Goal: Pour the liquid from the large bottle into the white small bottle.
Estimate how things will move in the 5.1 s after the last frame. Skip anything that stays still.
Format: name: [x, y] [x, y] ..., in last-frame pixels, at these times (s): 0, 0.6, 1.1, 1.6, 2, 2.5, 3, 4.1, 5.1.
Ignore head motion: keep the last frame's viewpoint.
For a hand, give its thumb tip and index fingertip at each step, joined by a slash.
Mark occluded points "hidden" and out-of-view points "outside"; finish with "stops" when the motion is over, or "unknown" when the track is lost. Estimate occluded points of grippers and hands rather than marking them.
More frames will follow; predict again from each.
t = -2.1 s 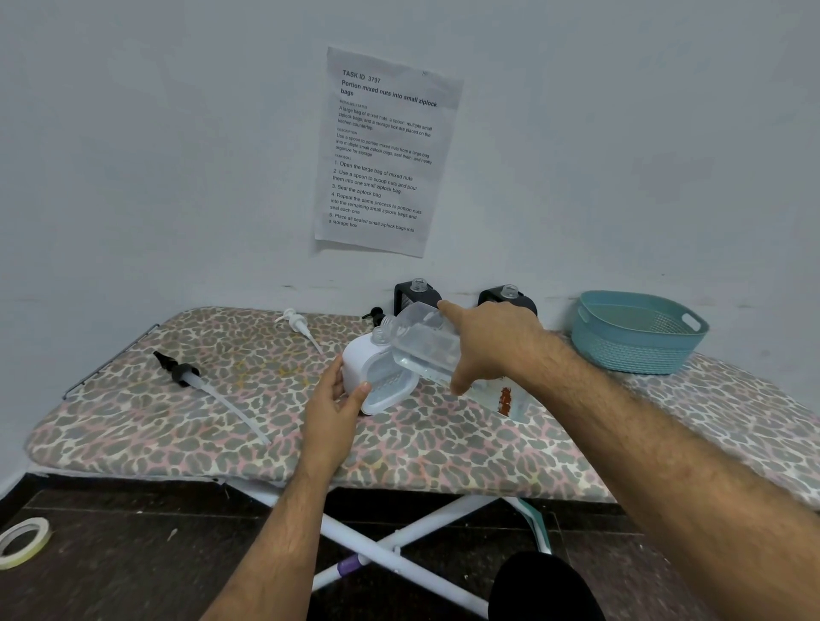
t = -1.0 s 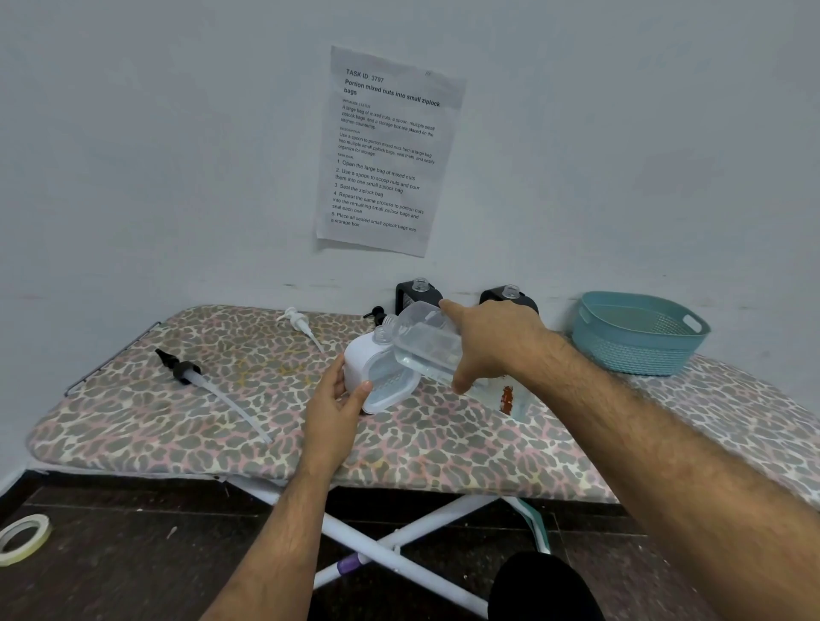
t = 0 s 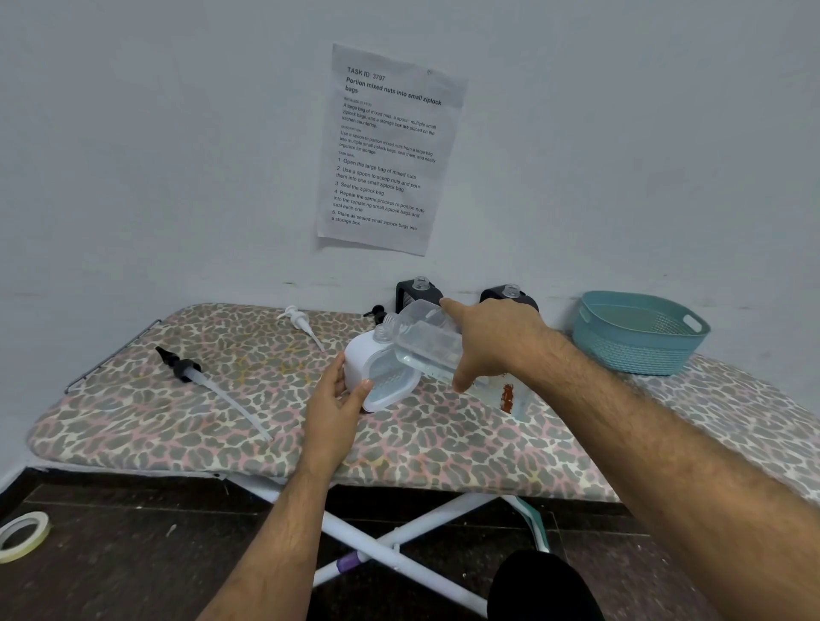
large clear plastic bottle: [454, 357] [453, 357] [454, 357] [454, 357] [454, 357] [453, 357] [453, 357] [467, 358] [522, 354]
right hand: [450, 382]/[442, 301] [451, 382]/[443, 301] [451, 382]/[442, 299] [451, 382]/[441, 297] [451, 381]/[443, 298] [451, 381]/[442, 300] [450, 383]/[443, 300] [444, 388]/[486, 315] [482, 368]/[545, 338]

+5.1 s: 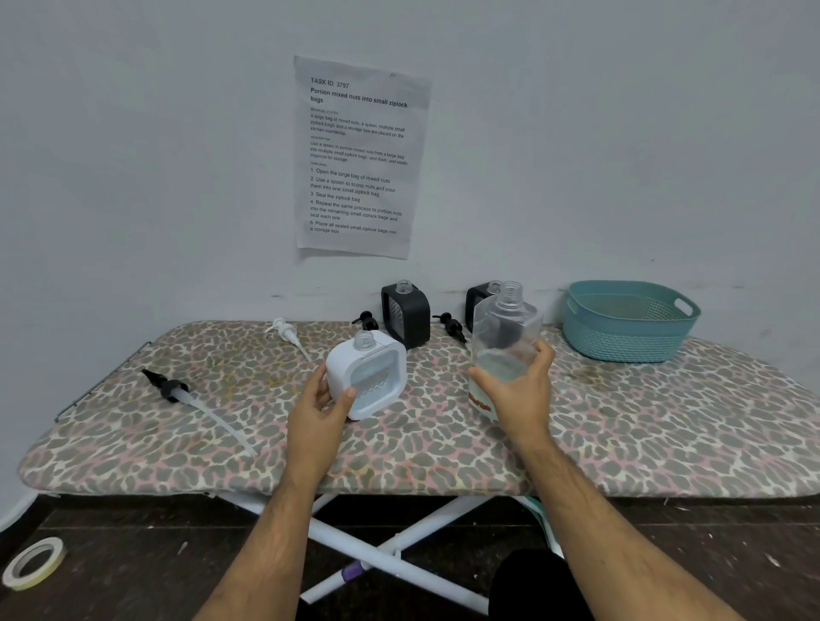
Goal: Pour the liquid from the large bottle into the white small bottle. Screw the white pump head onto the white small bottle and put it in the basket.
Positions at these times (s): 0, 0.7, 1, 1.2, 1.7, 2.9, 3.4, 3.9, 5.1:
white pump head with tube: [287, 333] [287, 333] [287, 333] [287, 333] [287, 333] [285, 324] [280, 270] [320, 259] [362, 329]
left hand: [351, 388]/[324, 358] [346, 387]/[326, 356] [342, 385]/[332, 355] [343, 382]/[333, 352] [296, 339]/[305, 349] [292, 312]/[286, 333] [289, 261]/[290, 266] [331, 254]/[331, 258] [378, 335]/[371, 327]
right hand: [463, 369]/[526, 333] [433, 373]/[471, 339] [417, 353]/[423, 338] [408, 347]/[404, 336] [406, 353]/[382, 357] stops

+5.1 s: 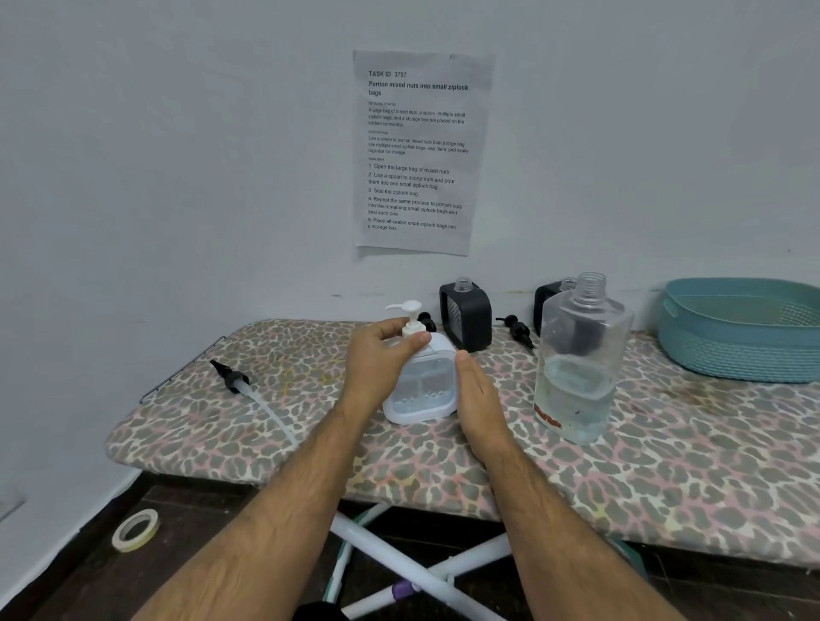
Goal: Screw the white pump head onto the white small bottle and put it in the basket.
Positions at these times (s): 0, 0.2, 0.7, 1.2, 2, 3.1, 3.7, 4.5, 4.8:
left hand: [429, 332]/[422, 324] [420, 334]/[414, 316] [435, 322]/[420, 318] [411, 327]/[423, 328] [423, 321]/[358, 292] [434, 328]/[404, 333] [426, 332]/[409, 335] [392, 365]/[385, 348] [388, 370]/[386, 347]

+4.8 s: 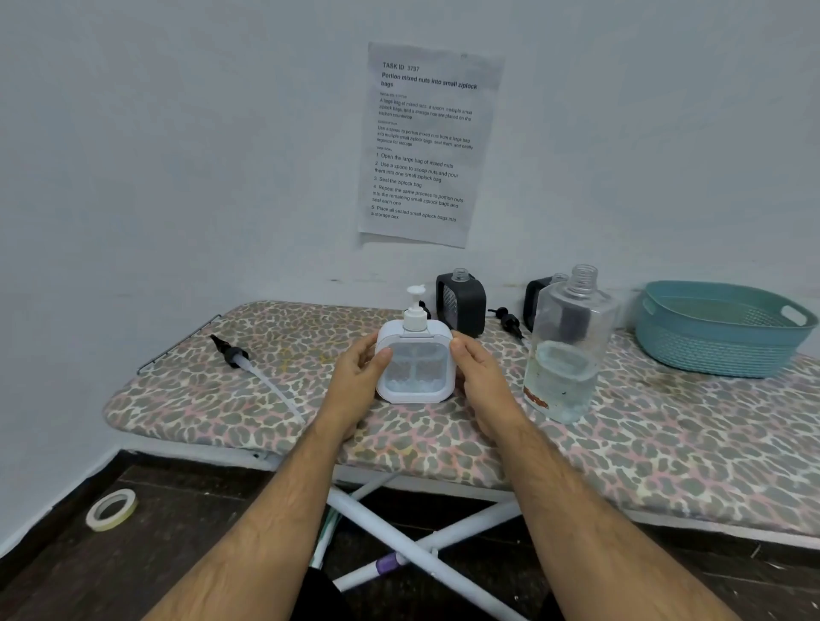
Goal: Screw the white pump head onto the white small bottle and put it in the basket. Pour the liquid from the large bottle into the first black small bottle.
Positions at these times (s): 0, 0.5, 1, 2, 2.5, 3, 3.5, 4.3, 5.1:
small white square bottle: [415, 362] [446, 337] [626, 264] [793, 253] [788, 274] [765, 298] [757, 313] [767, 304] hidden
white pump head with tube: [415, 314] [453, 273] [674, 164] outside [813, 224] [779, 261] [773, 281] [788, 272] outside
left hand: [391, 349]/[388, 328] [411, 316]/[418, 299] [578, 229]/[593, 219] [748, 221]/[749, 223] [768, 298]/[749, 276] [775, 324]/[758, 306] [761, 331]/[736, 300] [773, 315]/[751, 290] [652, 167]/[623, 140]
right hand: [451, 338]/[439, 331] [497, 311]/[487, 303] [722, 222]/[697, 201] outside [798, 268]/outside [763, 298]/[785, 303] [761, 320]/[800, 319] [804, 292]/outside [685, 150]/[680, 157]

